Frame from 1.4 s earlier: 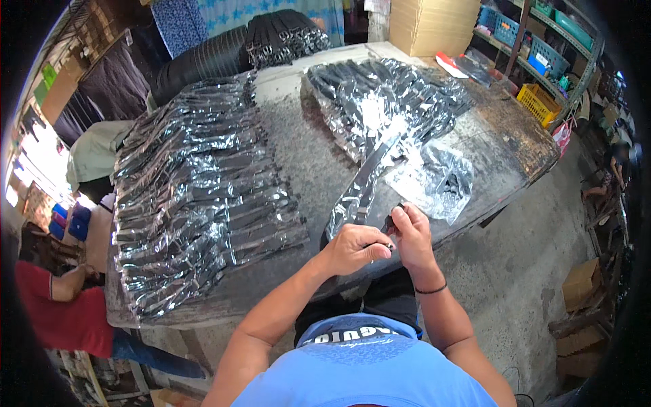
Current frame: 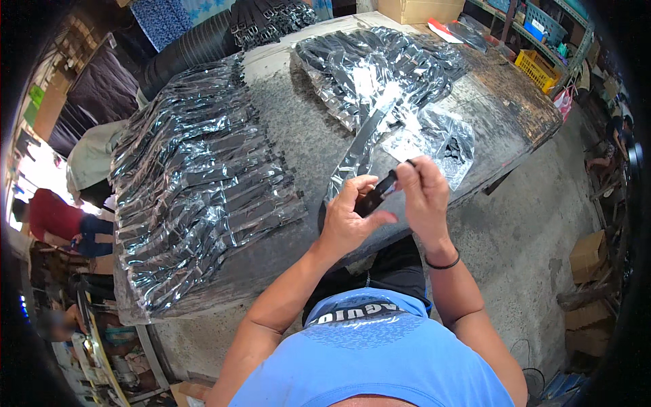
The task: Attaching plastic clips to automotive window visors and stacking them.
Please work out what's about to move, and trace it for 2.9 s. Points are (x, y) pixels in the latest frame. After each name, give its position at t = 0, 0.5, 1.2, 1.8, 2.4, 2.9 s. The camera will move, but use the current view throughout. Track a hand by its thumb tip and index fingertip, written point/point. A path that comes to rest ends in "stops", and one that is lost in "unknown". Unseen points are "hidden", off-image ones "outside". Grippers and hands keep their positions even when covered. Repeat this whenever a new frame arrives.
long black strip in clear plastic sleeve: (358, 203) (337, 190) (338, 191) (369, 203) (366, 215) (417, 220)
small black plastic clip: (397, 173) (405, 173) (401, 182) (408, 164) (391, 161) (488, 162)
left hand: (390, 205)/(374, 183) (384, 194)/(379, 175) (375, 196)/(374, 183) (379, 214)/(385, 198) (388, 169)/(391, 176) (404, 259)/(414, 246)
right hand: (396, 170)/(398, 179) (402, 170)/(398, 184) (396, 180)/(402, 191) (407, 162)/(424, 170) (394, 166)/(404, 170) (491, 160)/(485, 164)

